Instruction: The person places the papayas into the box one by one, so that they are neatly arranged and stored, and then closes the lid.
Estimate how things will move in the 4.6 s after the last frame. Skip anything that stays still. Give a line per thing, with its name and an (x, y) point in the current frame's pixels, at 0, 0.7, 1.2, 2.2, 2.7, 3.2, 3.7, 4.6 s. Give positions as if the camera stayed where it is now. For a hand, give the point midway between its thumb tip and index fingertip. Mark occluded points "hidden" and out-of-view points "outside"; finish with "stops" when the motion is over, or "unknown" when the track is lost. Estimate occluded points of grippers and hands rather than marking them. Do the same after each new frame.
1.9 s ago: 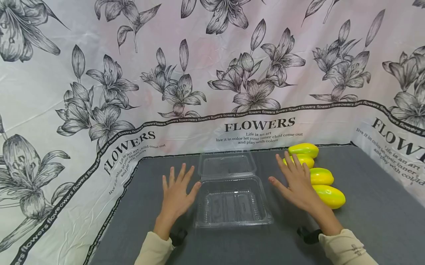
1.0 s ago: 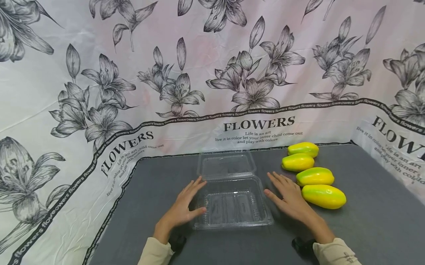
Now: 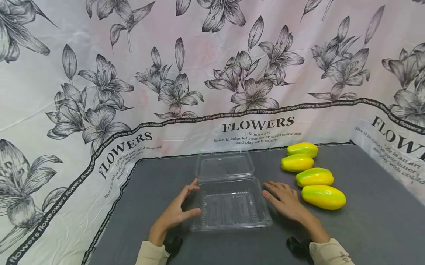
right hand: (266, 187) (267, 189) (268, 189) (295, 183) (310, 185) (320, 188) (320, 192) (316, 189)

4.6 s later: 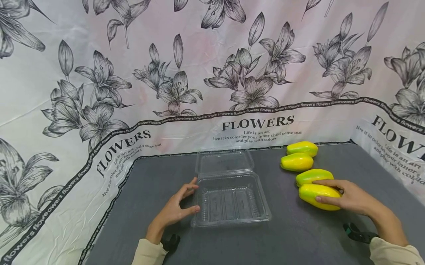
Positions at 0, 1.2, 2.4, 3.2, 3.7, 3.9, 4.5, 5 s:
yellow-green papaya: (320, 197) (304, 188) (270, 185) (243, 185) (229, 186) (225, 187) (216, 188) (211, 188)
right hand: (316, 189) (301, 182) (270, 180) (244, 182) (230, 183) (226, 183) (217, 185) (213, 185)

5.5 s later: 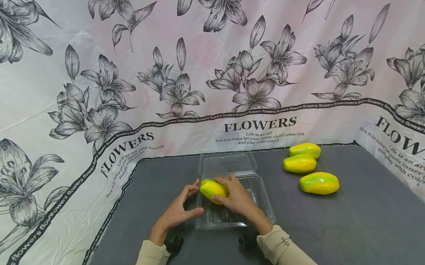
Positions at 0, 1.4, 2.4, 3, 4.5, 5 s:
right hand: (216, 187) (216, 188) (216, 190) (222, 188) (250, 188) (256, 186)

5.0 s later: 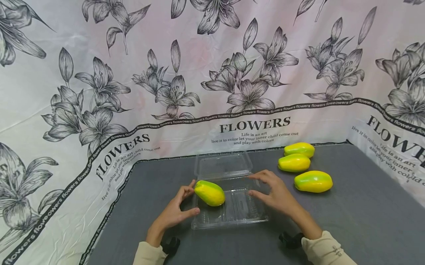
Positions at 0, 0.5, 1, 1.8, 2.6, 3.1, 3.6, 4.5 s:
right hand: (251, 185) (257, 183) (272, 175) (291, 168) (302, 168) (303, 170) (304, 172) (304, 177)

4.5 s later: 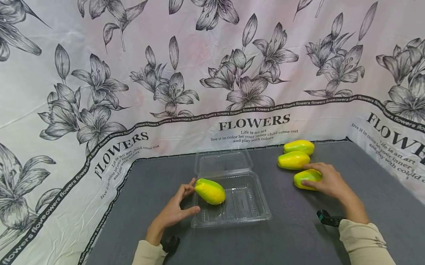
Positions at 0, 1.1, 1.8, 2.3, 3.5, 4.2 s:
yellow-green papaya: (310, 180) (310, 180) (309, 179) (306, 178) (296, 173) (287, 172)
right hand: (304, 174) (304, 176) (304, 175) (300, 174) (292, 170) (283, 169)

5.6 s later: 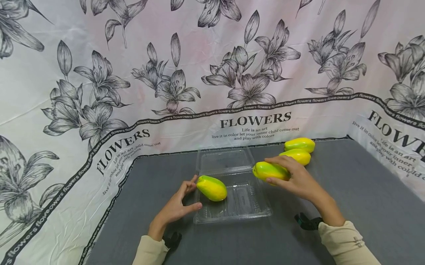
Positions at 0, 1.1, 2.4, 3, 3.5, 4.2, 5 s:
yellow-green papaya: (272, 172) (266, 175) (257, 180) (252, 183) (247, 186) (241, 192) (223, 200)
right hand: (269, 170) (264, 173) (254, 178) (250, 181) (245, 185) (237, 190) (220, 198)

